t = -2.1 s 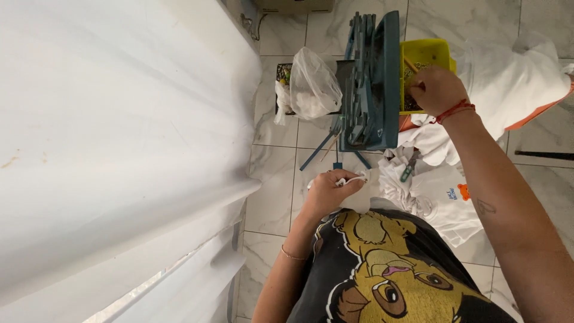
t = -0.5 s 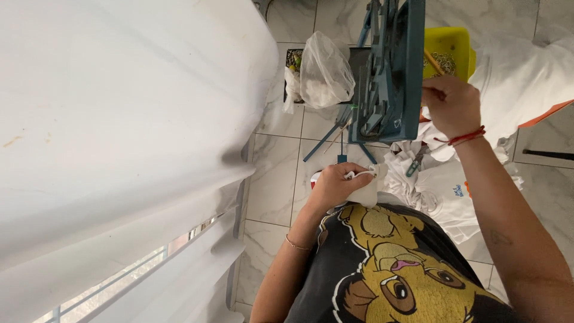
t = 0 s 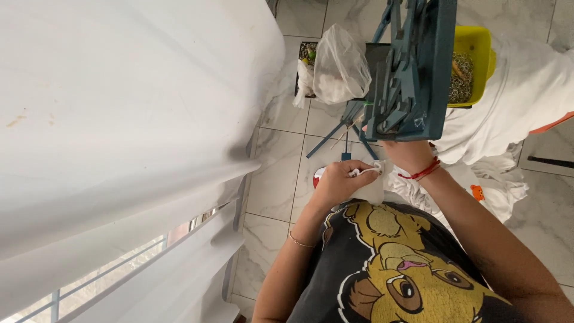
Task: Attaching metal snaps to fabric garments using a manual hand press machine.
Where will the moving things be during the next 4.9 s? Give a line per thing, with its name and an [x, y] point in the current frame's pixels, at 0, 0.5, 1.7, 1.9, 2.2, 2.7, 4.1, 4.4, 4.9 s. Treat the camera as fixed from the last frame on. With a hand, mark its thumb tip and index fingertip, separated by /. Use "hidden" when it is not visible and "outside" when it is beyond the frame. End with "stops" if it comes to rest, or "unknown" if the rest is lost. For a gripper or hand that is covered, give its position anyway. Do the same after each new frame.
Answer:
white baby garment with orange print: [369, 184] [370, 184] [366, 187] [370, 188] [372, 173] [369, 152] [370, 176] [407, 183] [367, 153]
left hand: [375, 175]/[373, 172] [376, 175]/[373, 173] [351, 209]/[349, 194] [356, 192]/[348, 183] [366, 164]/[368, 168] [363, 132]/[359, 138] [333, 159]/[353, 164] [406, 189]/[398, 187] [378, 177]/[396, 186]
right hand: [389, 122]/[384, 116] [381, 126]/[383, 121] [397, 197]/[392, 190] [391, 194]/[381, 181] [376, 165]/[372, 164] [381, 136]/[385, 131] [390, 184]/[386, 191] [404, 159]/[405, 165] [429, 35]/[438, 44]

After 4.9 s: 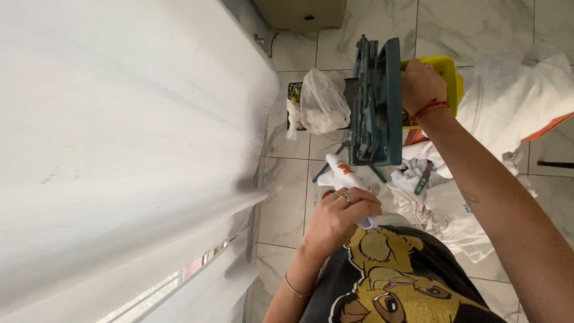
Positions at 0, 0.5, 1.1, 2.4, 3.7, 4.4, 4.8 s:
white baby garment with orange print: [348, 181] [363, 200] [355, 187] [353, 195] [337, 220] [353, 221] [353, 212]
left hand: [361, 202]/[376, 210] [357, 202]/[359, 212] [355, 202]/[356, 213] [350, 207]/[351, 216] [343, 239]/[338, 256] [329, 237]/[310, 245] [355, 215]/[349, 208]
right hand: [399, 69]/[408, 75] [384, 139]/[390, 134] [398, 127]/[394, 124] [383, 140]/[381, 138] [341, 240]/[333, 222] [351, 237]/[342, 230] [358, 210]/[352, 206]

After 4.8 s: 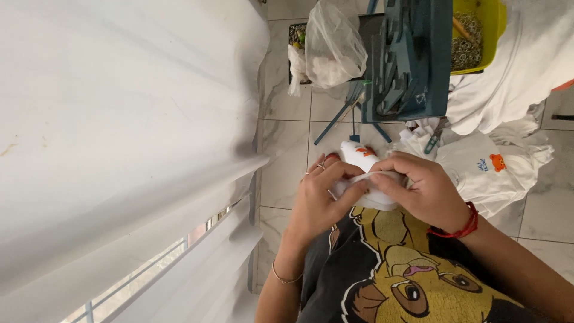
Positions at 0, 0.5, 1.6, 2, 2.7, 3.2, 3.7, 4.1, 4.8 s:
white baby garment with orange print: [368, 179] [377, 144] [370, 137] [372, 142] [406, 169] [436, 131] [397, 141] [385, 146] [378, 145]
left hand: [370, 183]/[363, 174] [364, 128]/[364, 130] [361, 120]/[361, 126] [362, 122]/[359, 122] [401, 150]/[390, 159] [405, 156]/[408, 149] [406, 154]/[410, 148] [400, 172]/[389, 165] [378, 170]/[372, 164]
right hand: [374, 177]/[366, 172] [385, 125]/[389, 126] [375, 128]/[386, 116] [375, 131]/[385, 122] [408, 150]/[401, 149] [415, 158]/[408, 151] [445, 67]/[445, 66] [425, 10]/[437, 10] [395, 106]/[403, 110]

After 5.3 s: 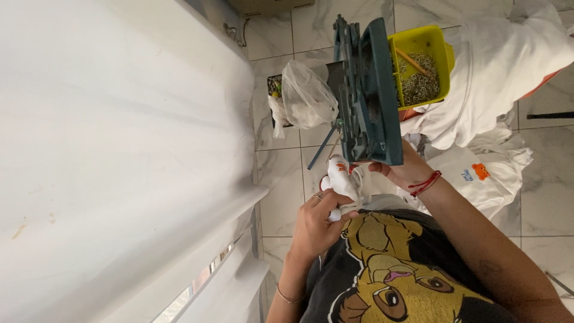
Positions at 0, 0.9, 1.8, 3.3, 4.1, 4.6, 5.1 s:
white baby garment with orange print: [345, 184] [347, 193] [345, 193] [308, 225] [315, 221] stops
left hand: [355, 212]/[348, 206] [359, 216]/[349, 209] [353, 213]/[346, 207] [372, 230]/[365, 224] [383, 231]/[380, 228] [387, 227]/[384, 227] [395, 232]/[392, 237]
right hand: [372, 150]/[370, 144] [411, 86]/[412, 91] [380, 109]/[381, 104] [406, 243]/[396, 237] [427, 229]/[401, 223] [437, 221]/[422, 218] [441, 223]/[423, 234]

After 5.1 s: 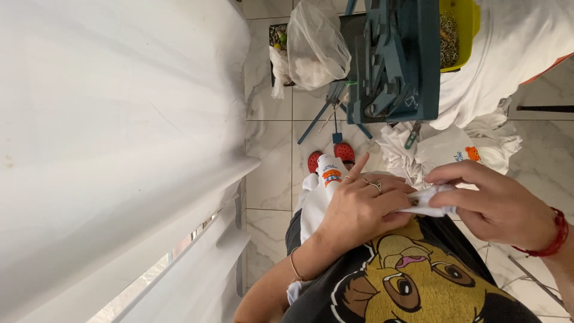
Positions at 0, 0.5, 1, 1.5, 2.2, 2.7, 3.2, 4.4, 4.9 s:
white baby garment with orange print: [323, 190] [321, 190] [322, 190] [322, 192] [317, 178] [354, 144] [353, 130] [359, 132] [392, 161]
left hand: [408, 203]/[405, 207] [406, 203]/[396, 204] [419, 231]/[390, 202] [408, 196]/[406, 194] [383, 170]/[378, 163] [357, 132]/[353, 130] [350, 119]/[349, 122] [356, 122]/[350, 127] [384, 159]/[387, 152]
right hand: [455, 196]/[435, 206] [449, 193]/[419, 199] [447, 208]/[444, 198] [448, 206]/[442, 195] [408, 167]/[391, 151] [372, 126]/[376, 132] [367, 113]/[372, 113] [373, 142]/[370, 124] [398, 151]/[395, 149]

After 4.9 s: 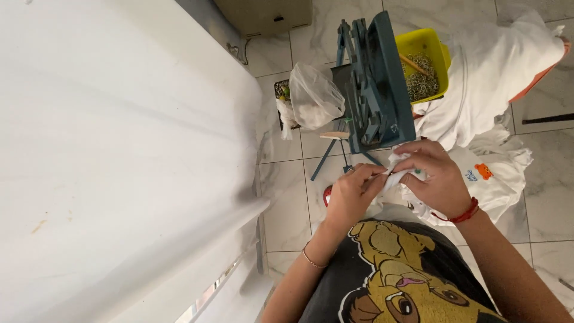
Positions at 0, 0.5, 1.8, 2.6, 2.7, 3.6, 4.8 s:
white baby garment with orange print: [390, 179] [403, 169] [366, 169] [372, 171] [372, 171] [374, 177] [372, 183]
left hand: [383, 178]/[384, 172] [397, 167]/[393, 165] [386, 183]/[377, 180] [390, 187]/[380, 181] [391, 188]/[381, 181] [386, 188]/[376, 185] [382, 194]/[373, 187]
right hand: [395, 171]/[392, 169] [412, 163]/[403, 159] [381, 61]/[388, 65] [380, 143]/[374, 137] [387, 126]/[385, 122] [413, 83]/[414, 85] [362, 142]/[365, 132]

